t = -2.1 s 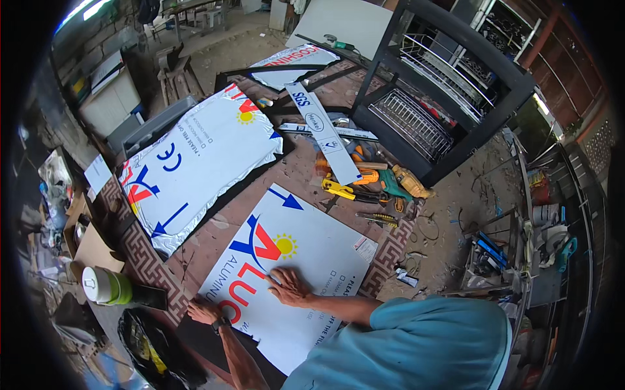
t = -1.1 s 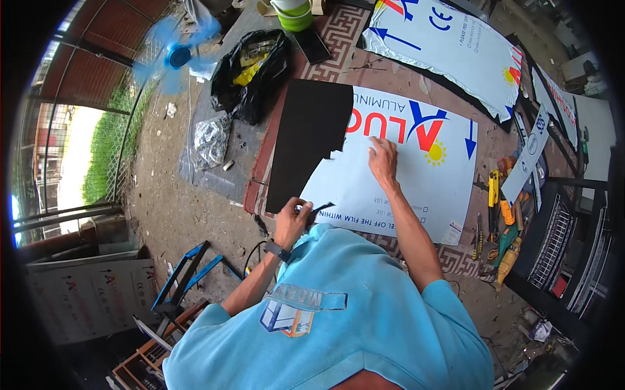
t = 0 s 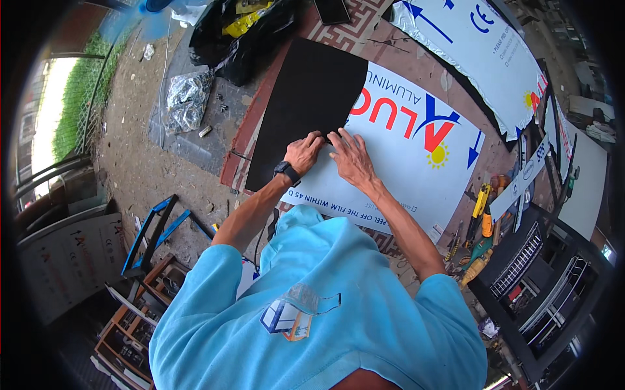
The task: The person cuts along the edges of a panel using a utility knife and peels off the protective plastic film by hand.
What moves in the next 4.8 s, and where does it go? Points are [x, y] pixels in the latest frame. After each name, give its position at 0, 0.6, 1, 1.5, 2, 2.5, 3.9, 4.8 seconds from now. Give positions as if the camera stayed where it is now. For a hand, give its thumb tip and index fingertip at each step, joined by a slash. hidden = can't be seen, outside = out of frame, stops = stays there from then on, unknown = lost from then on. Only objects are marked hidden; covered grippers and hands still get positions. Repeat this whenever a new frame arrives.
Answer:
torn strip of protective film: hidden hidden hidden hidden [293, 185] [257, 253] hidden hidden
left hand: [320, 146]/[322, 140] [328, 149]/[324, 144] [326, 148]/[325, 146] [331, 144]/[330, 141] [305, 186]/[296, 186] [264, 239]/[265, 246] [200, 262]/[190, 258] [218, 226]/[200, 226]
right hand: [335, 155]/[331, 136] [339, 147]/[335, 124] [340, 152]/[337, 129] [344, 158]/[341, 129] [335, 155]/[333, 154] [338, 147]/[337, 149] [278, 241]/[267, 220] [269, 233]/[252, 218]

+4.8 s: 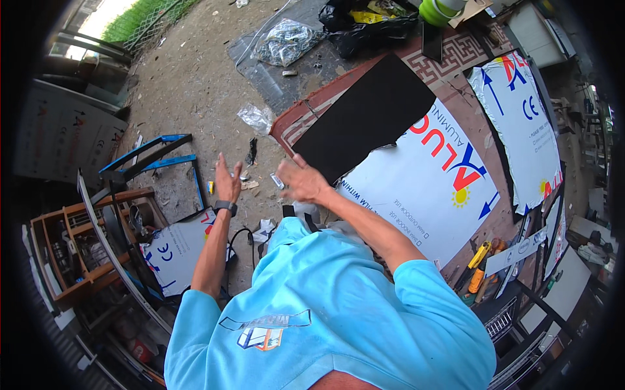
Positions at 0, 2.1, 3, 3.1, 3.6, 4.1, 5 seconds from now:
white printed protective film: [425, 187] [432, 185] [438, 184] [436, 183] [432, 184] [437, 178] [442, 181]
left hand: [239, 164]/[221, 155] [370, 124]/[371, 108] [358, 122]/[363, 108] [353, 119]/[356, 103] [357, 119]/[358, 102] [356, 114]/[359, 101] [393, 145]/[390, 136]
right hand: [286, 196]/[278, 174] [337, 193]/[332, 184] [361, 188]/[361, 167] [343, 194]/[344, 171] [336, 217]/[334, 193] [386, 184]/[381, 177] [406, 157]/[416, 151]

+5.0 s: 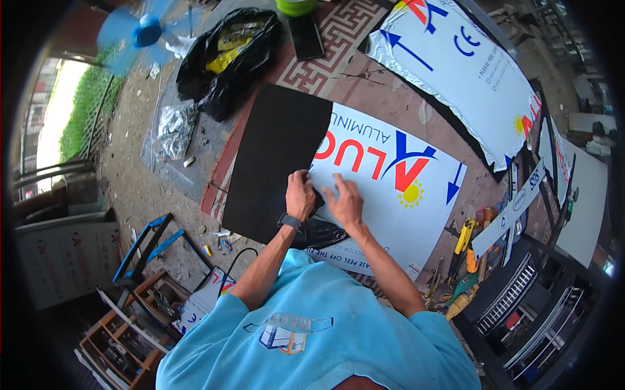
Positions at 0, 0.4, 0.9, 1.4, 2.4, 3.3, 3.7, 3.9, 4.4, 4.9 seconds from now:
white printed protective film: [381, 190] [378, 188] [366, 200] [378, 196] [380, 191] [388, 194] [387, 195] [387, 195] [381, 195] [381, 196]
left hand: [311, 179]/[306, 170] [309, 147]/[305, 132] [300, 149]/[297, 133] [303, 160]/[292, 143] [291, 193]/[278, 178] [295, 197]/[282, 181] unknown
right hand: [328, 186]/[339, 174] [308, 194]/[317, 196] [337, 249]/[339, 256] [319, 257]/[321, 232] [370, 221]/[365, 208] [316, 176]/[316, 172] [317, 183]/[316, 180] [318, 174]/[319, 171] [314, 167]/[323, 158] [338, 156]/[342, 160]

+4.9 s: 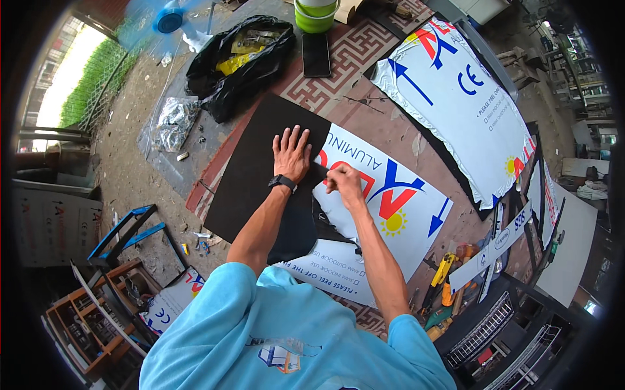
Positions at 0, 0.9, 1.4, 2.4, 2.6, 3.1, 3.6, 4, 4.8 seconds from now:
white printed protective film: [366, 218] [370, 228] [366, 229] [365, 229] [371, 231] [370, 227] [372, 229] stops
torn strip of protective film: [324, 171] [507, 207] hidden hidden hidden hidden hidden hidden hidden
left hand: [309, 146]/[307, 129] [305, 145]/[302, 131] [354, 138]/[351, 135] [376, 153]/[358, 154] [378, 178]/[367, 177] [384, 164]/[382, 145] [380, 158]/[369, 154] [383, 190]/[374, 180] [408, 197]/[396, 191]
right hand: [329, 173]/[332, 178] [502, 234]/[503, 233] [346, 362]/[343, 365] [354, 194]/[374, 185] [358, 195]/[378, 185] [362, 210]/[381, 202] [364, 210]/[381, 203] [366, 210]/[383, 203] [359, 209]/[378, 202]

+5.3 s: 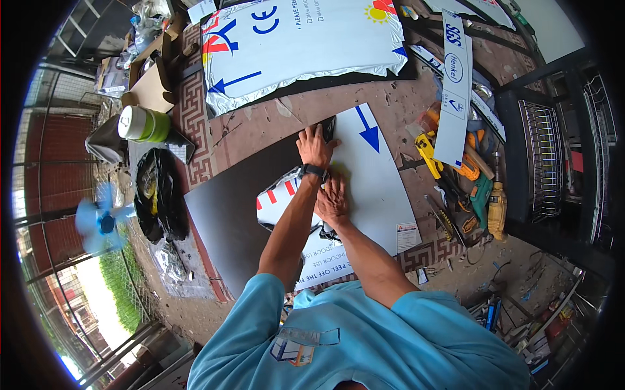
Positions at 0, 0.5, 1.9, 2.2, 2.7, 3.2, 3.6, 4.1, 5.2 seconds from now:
left hand: [335, 141]/[316, 124] [363, 157]/[359, 155] [360, 165]/[334, 134] [360, 152]/[330, 123] [333, 125]/[327, 120] [366, 139]/[353, 135] [332, 134]/[328, 133] [333, 131]/[331, 134] [333, 135]/[328, 139]
right hand: [314, 194]/[318, 179] [311, 197]/[315, 178] [322, 196]/[323, 173] [312, 208]/[310, 188] [312, 201]/[313, 177] [310, 197]/[313, 178] [313, 202]/[318, 182] [331, 190]/[320, 178] [309, 197]/[309, 177]

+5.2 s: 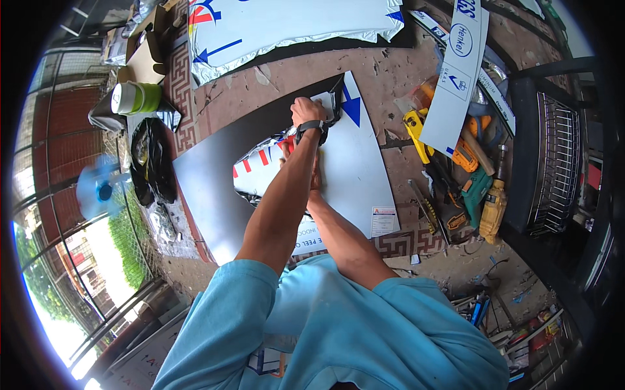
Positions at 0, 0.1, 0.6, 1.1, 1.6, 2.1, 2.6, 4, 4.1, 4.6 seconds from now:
white printed protective film: [325, 175] [317, 175] [313, 176] [306, 181] stops
left hand: [307, 105]/[303, 108] [305, 105]/[300, 108] [302, 98]/[297, 102] [256, 119]/[249, 117] [262, 116]/[256, 115] [262, 115]/[256, 113] [263, 116]/[257, 113] [261, 117]/[255, 115] [261, 117]/[255, 115] [275, 118]/[260, 109]
right hand: [283, 168]/[282, 148] [285, 165]/[282, 148] [273, 169]/[276, 147] [298, 125]/[302, 117] [316, 101]/[320, 96] [314, 103]/[317, 96] [324, 99]/[331, 97] [338, 102]/[340, 104] [347, 96]/[346, 94] [338, 86]/[331, 85]

